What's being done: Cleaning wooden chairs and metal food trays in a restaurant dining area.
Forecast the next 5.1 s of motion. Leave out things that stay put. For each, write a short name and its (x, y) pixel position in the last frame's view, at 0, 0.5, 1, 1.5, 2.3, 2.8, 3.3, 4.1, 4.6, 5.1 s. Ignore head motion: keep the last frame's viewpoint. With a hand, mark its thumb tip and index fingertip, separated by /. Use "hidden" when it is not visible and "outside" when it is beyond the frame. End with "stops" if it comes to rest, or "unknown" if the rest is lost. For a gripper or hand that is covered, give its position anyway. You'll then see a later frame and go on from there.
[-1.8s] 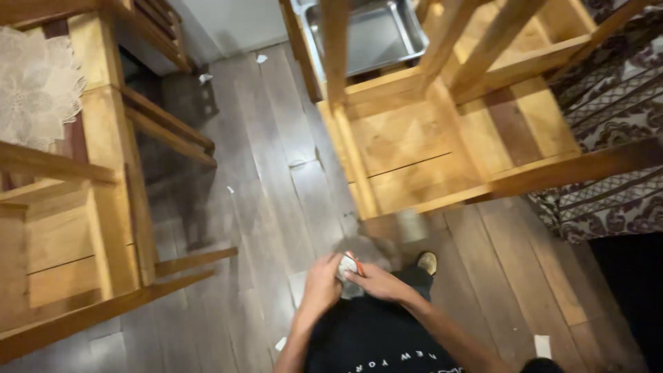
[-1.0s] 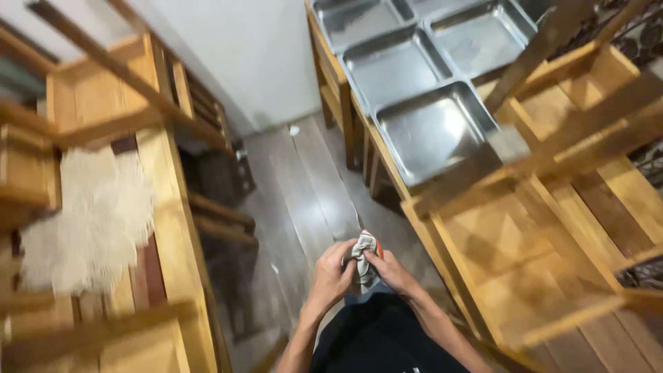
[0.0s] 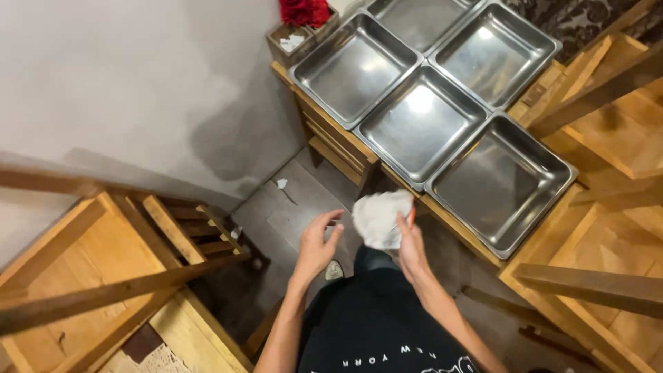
orange and white cloth: (381, 219) (514, 203) (481, 191) (477, 172) (504, 194) (474, 183) (483, 162) (479, 169) (471, 125) (529, 131)
left hand: (343, 227)/(343, 211) (437, 191)/(442, 177) (451, 170)/(469, 142) (454, 166)/(467, 141) (455, 163)/(467, 141) (460, 159)/(467, 140) (459, 159)/(467, 141) (459, 158)/(467, 140) (442, 172)/(446, 157) (451, 164)/(458, 140)
right hand: (397, 216)/(386, 209) (496, 202)/(504, 192) (471, 197)/(480, 192) (455, 176)/(469, 164) (478, 191)/(511, 184) (455, 188)/(471, 171) (459, 167)/(476, 149) (470, 175)/(471, 159) (465, 133)/(478, 116) (525, 140)/(533, 129)

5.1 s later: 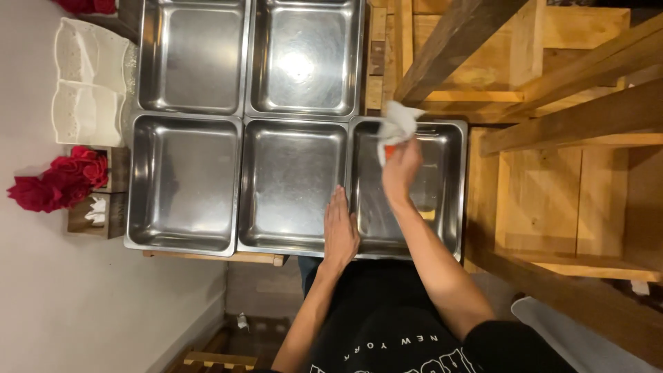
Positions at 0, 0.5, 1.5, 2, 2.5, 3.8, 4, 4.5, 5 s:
orange and white cloth: (397, 130) (388, 128) (444, 201) (391, 237) (428, 151) (355, 208) (367, 243) (431, 243) (464, 251)
left hand: (351, 215)/(340, 188) (352, 219)/(345, 190) (352, 220)/(349, 190) (355, 216)/(350, 189) (348, 212)/(345, 191) (348, 216)/(348, 194) (351, 214)/(350, 192) (360, 214)/(350, 192) (366, 227)/(364, 202)
right hand: (400, 142)/(400, 125) (395, 148)/(388, 126) (444, 213)/(451, 192) (379, 248)/(373, 238) (413, 156)/(418, 148) (358, 198)/(366, 195) (365, 243)/(366, 230) (433, 256)/(431, 246) (463, 267)/(463, 254)

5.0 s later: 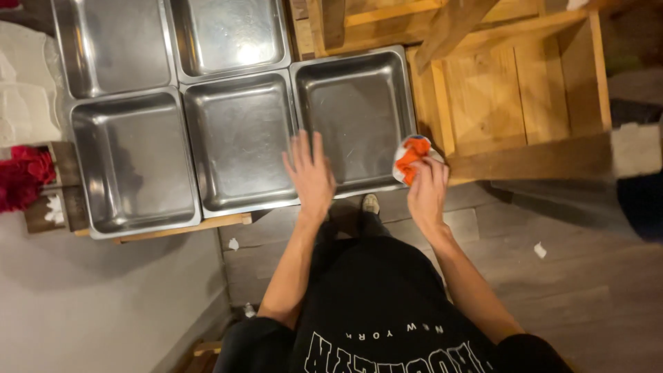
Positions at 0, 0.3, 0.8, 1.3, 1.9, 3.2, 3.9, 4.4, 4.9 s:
orange and white cloth: (415, 159) (397, 166) (392, 112) (389, 146) (349, 93) (501, 114) (298, 86) (263, 63) (326, 54)
steel food tray: (354, 122) (354, 122) (354, 122) (354, 122) (354, 122) (332, 123) (269, 113) (281, 101) (296, 114)
left hand: (319, 160)/(309, 133) (373, 187)/(362, 172) (380, 195)/(364, 184) (359, 195)/(357, 177) (344, 196)/(344, 185) (297, 160)/(288, 162) (174, 153)/(185, 181) (181, 143)/(191, 173) (230, 144)/(241, 149)
right hand: (418, 175)/(414, 162) (396, 181)/(395, 167) (398, 129)/(406, 88) (392, 162)/(394, 130) (339, 104)/(338, 86) (499, 108)/(499, 92) (294, 79)/(294, 44) (246, 78)/(245, 30) (330, 47)/(315, 16)

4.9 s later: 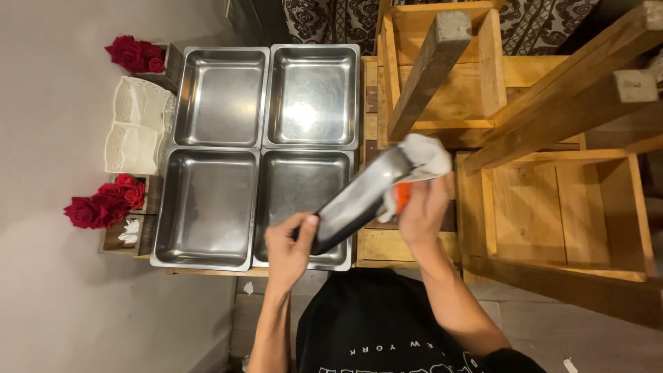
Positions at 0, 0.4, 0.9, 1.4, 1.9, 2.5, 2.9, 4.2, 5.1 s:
orange and white cloth: (416, 174) (443, 158) (399, 200) (407, 168) (387, 182) (376, 210) (379, 219) (382, 220) (366, 199)
steel food tray: (363, 197) (413, 185) (417, 167) (401, 168) (396, 164) (403, 160) (407, 166) (278, 188) (298, 177)
left hand: (310, 216)/(315, 220) (376, 212)/(384, 195) (375, 183)/(390, 187) (370, 171)/(384, 172) (335, 189)/(347, 212) (340, 202)/(361, 204) (343, 222)/(367, 215) (165, 207)/(189, 176) (256, 214)/(272, 195)
right hand: (422, 171)/(413, 146) (457, 151)/(463, 136) (399, 206)/(397, 187) (407, 177)/(408, 160) (389, 187)/(392, 172) (362, 228)/(358, 223) (363, 233)/(357, 232) (375, 231)/(367, 207) (363, 202)/(372, 169)

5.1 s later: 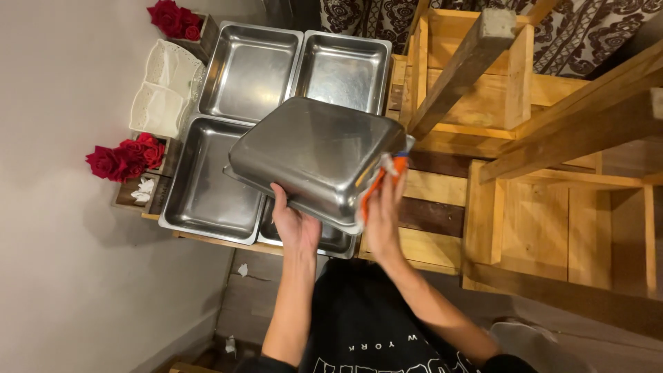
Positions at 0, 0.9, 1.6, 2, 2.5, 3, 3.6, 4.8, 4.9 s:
orange and white cloth: (381, 186) (354, 214) (419, 186) (413, 182) (394, 131) (396, 181) (364, 197) (462, 236) (469, 239)
steel food tray: (316, 159) (308, 141) (315, 136) (310, 157) (322, 169) (308, 152) (324, 139) (385, 240) (396, 229)
left hand: (271, 186)/(289, 171) (258, 191)/(288, 169) (262, 197)/(288, 187) (271, 197)/(287, 189) (273, 195)/(288, 186) (249, 184)/(276, 180) (266, 180)/(294, 177) (305, 177)/(321, 164) (319, 178)/(329, 168)
right hand: (379, 189)/(391, 158) (359, 215)/(386, 184) (423, 163)/(436, 149) (412, 173)/(410, 170) (397, 112)/(390, 109) (399, 166)/(395, 162) (350, 209)/(342, 202) (448, 243)/(440, 212) (456, 243)/(455, 211)

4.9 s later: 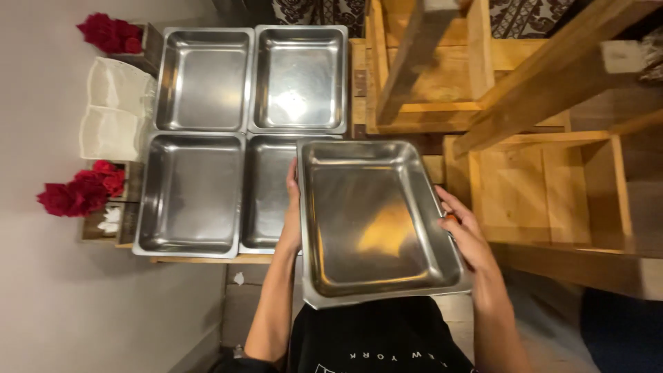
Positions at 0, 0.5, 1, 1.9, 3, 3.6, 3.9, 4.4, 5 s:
orange and white cloth: (452, 219) (457, 248) (435, 242) (376, 223) (327, 222) (312, 232) (273, 213) (323, 211) (351, 220)
steel food tray: (378, 220) (386, 209) (402, 200) stops
steel food tray: (191, 194) (191, 194) (191, 194) (191, 194) (191, 194) (190, 189) (205, 186) (268, 152) (296, 164)
left hand: (289, 182)/(300, 169) (341, 196)/(332, 174) (361, 188)/(352, 165) (330, 195)/(320, 178) (243, 225)/(235, 210) (226, 234)/(223, 221) (234, 247)/(235, 234) (265, 227)/(236, 201) (255, 213)/(255, 201)
right hand: (439, 224)/(434, 192) (438, 221)/(451, 199) (421, 223)/(424, 203) (363, 203)/(366, 189) (309, 243)/(302, 229) (289, 226)/(292, 222) (254, 193)/(263, 181) (319, 184)/(317, 187) (348, 190)/(345, 198)

